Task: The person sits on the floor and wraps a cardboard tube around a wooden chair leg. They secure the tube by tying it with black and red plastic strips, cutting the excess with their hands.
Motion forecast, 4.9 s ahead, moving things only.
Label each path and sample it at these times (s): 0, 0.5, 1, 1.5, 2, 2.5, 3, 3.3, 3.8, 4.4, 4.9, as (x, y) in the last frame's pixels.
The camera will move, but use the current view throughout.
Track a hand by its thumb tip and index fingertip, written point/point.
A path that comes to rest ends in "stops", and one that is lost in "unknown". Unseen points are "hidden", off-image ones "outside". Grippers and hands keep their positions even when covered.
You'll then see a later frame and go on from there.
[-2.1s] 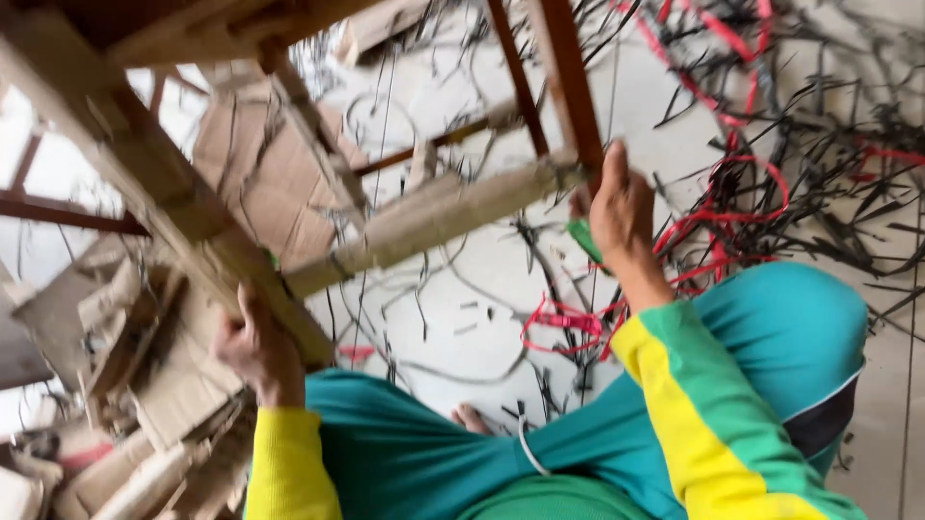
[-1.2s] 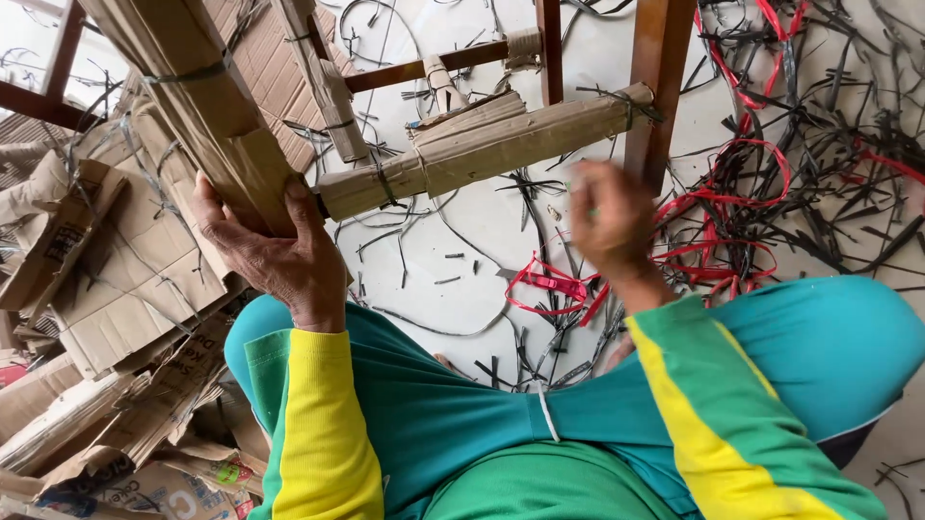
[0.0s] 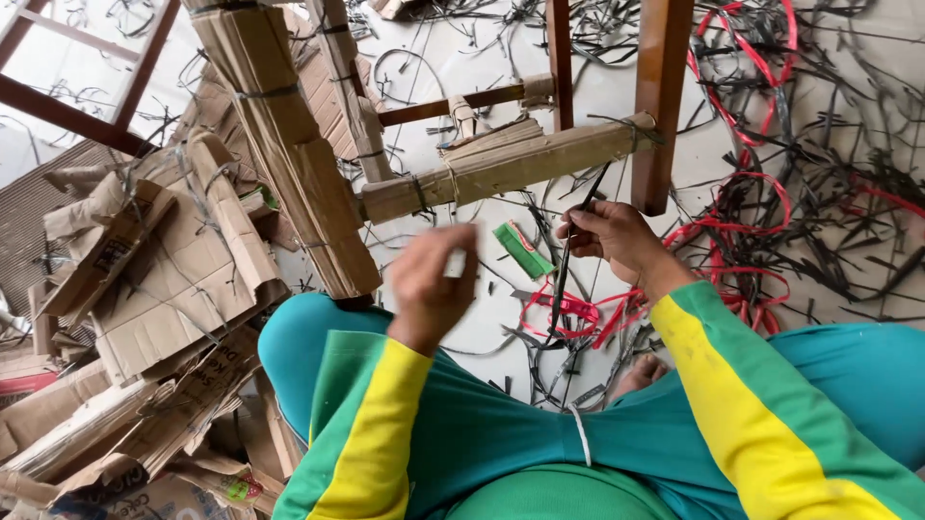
black plastic strip: (568, 246) (565, 296) (553, 265) (563, 252) (548, 251) (544, 261) (555, 260) (551, 264) (545, 243) stops
left hand: (471, 239)/(481, 231) (562, 300)/(565, 306) (560, 288)/(550, 290) (577, 286)/(550, 284) (555, 266)/(550, 270) (553, 264)/(543, 259) (564, 281)/(557, 281) (561, 267)/(553, 274) (547, 249)/(540, 258) (543, 262)/(541, 259) (533, 263)/(538, 257)
right hand: (570, 214)/(565, 217) (575, 244)/(567, 254) (560, 265)/(559, 256) (550, 257)/(548, 252) (553, 250)/(551, 258) (541, 255)/(540, 259) (553, 241)/(554, 239) (540, 250)/(544, 255) (545, 239)/(547, 243) (547, 250)/(546, 245) (542, 256)/(543, 255)

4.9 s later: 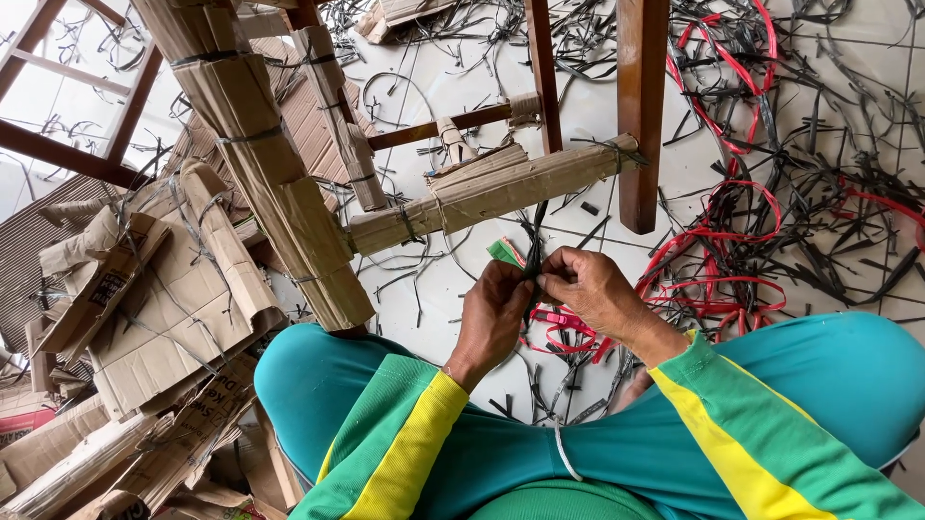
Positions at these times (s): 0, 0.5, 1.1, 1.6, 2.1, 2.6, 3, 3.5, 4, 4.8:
black plastic strip: (533, 266) (537, 267) (541, 270) (533, 252) (474, 267) (557, 248) (566, 241) (556, 230) (543, 209) (550, 194)
left hand: (527, 286)/(532, 280) (522, 290)/(523, 285) (519, 290)/(520, 286) (473, 284)/(473, 272) (486, 295)/(473, 290) (559, 195)/(551, 145) (551, 180)/(544, 168) (560, 162)/(541, 174) (550, 152)/(542, 167) (566, 149)/(561, 147)
right hand: (536, 279)/(537, 277) (538, 282)/(539, 283) (556, 260)/(552, 257) (595, 229)/(587, 227) (691, 179)/(678, 188) (568, 243)/(558, 247) (581, 232)/(574, 235) (559, 203)/(554, 198) (542, 195)/(539, 193) (538, 191)/(532, 194)

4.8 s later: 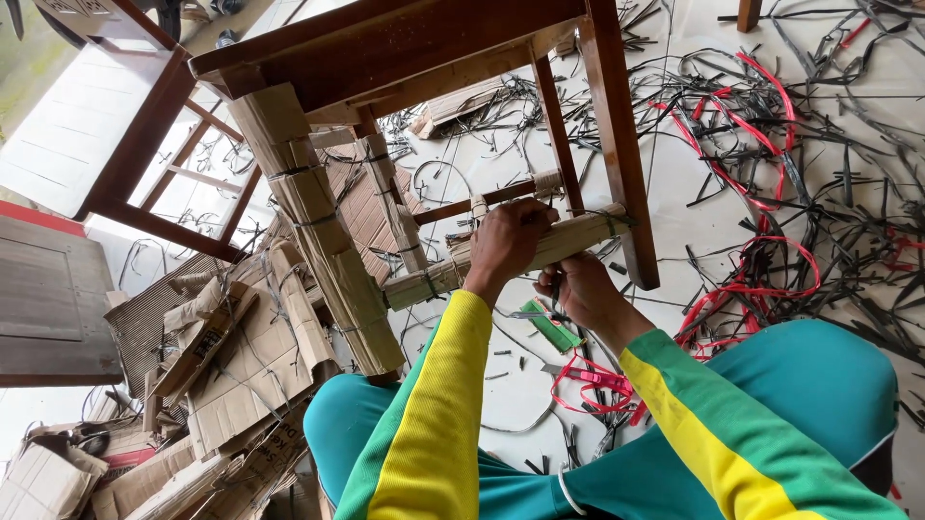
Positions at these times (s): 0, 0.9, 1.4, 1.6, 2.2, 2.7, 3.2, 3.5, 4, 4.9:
left hand: (551, 217)/(551, 215) (549, 273)/(550, 283) (573, 296)/(579, 297) (553, 309)/(552, 284) (556, 279)/(553, 281) (545, 275)/(543, 270) (553, 279)/(540, 250) (554, 275)/(540, 247) (545, 251)/(542, 237) (534, 220)/(527, 219)
right hand: (547, 252)/(543, 255) (563, 334)/(544, 334) (553, 268)/(553, 266) (571, 252)/(570, 251) (553, 287)/(542, 269) (553, 278)/(556, 269) (566, 256)/(555, 262) (567, 266)/(563, 265) (593, 259)/(588, 268) (566, 278)/(561, 287)

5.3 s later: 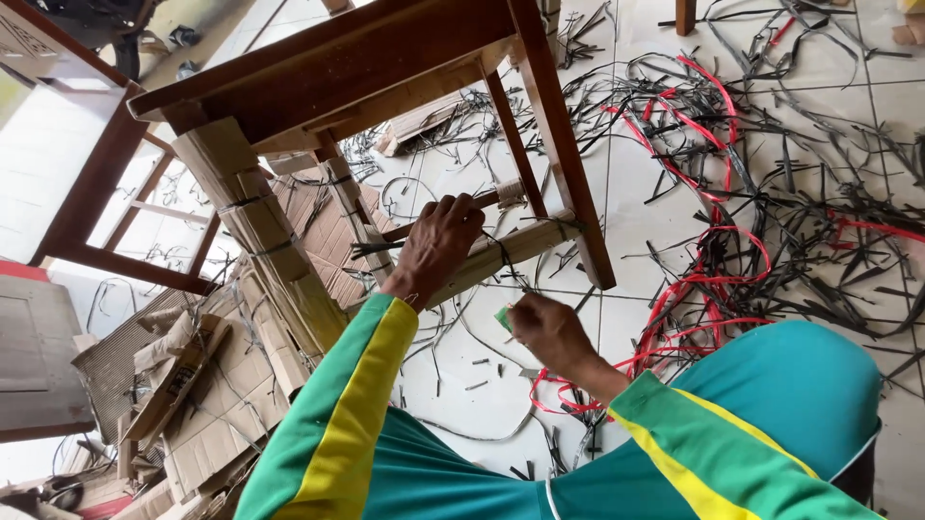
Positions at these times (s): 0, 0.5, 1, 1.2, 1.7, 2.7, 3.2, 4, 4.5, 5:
black plastic strip: (500, 251) (504, 255) (505, 257) (505, 251) (512, 235) (499, 236) (500, 239) (505, 243) (510, 241) (513, 247)
left hand: (478, 229)/(471, 228) (504, 229)/(475, 251) (507, 236)/(489, 212) (506, 222)/(494, 205) (513, 250)/(517, 243) (500, 219)/(491, 217) (492, 244)/(480, 218) (496, 245)/(489, 230) (503, 249)/(504, 243) (484, 240)/(483, 242)
right hand: (511, 321)/(514, 323) (517, 275)/(513, 281) (514, 283)/(510, 281) (520, 274)/(516, 275) (519, 236)/(525, 238) (502, 242)/(505, 241) (509, 240)/(511, 238) (515, 244)/(511, 244) (514, 238)/(511, 239) (530, 270)/(531, 272)

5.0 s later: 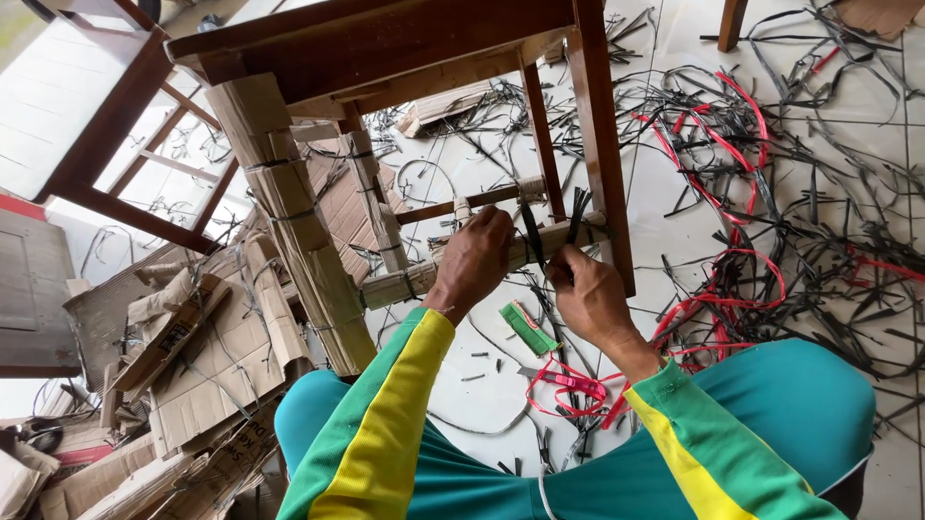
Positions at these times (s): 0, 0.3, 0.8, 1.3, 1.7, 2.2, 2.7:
black plastic strip: (538, 243) (548, 248) (534, 293) (520, 291) (514, 289) (506, 294) (501, 297)
red utility knife: (571, 381) (571, 381) (571, 381) (564, 379) (560, 378) (564, 368) (573, 306)
left hand: (510, 232)/(508, 234) (509, 231)/(506, 235) (507, 245)/(512, 238) (524, 294)/(536, 300) (515, 299)/(533, 303) (508, 303)/(518, 301) (509, 302)/(517, 308)
right hand: (551, 268)/(551, 270) (552, 295)/(550, 305) (543, 313)/(540, 335) (519, 358)/(522, 371) (562, 384)/(567, 371) (583, 374)/(579, 371) (555, 331)/(563, 333)

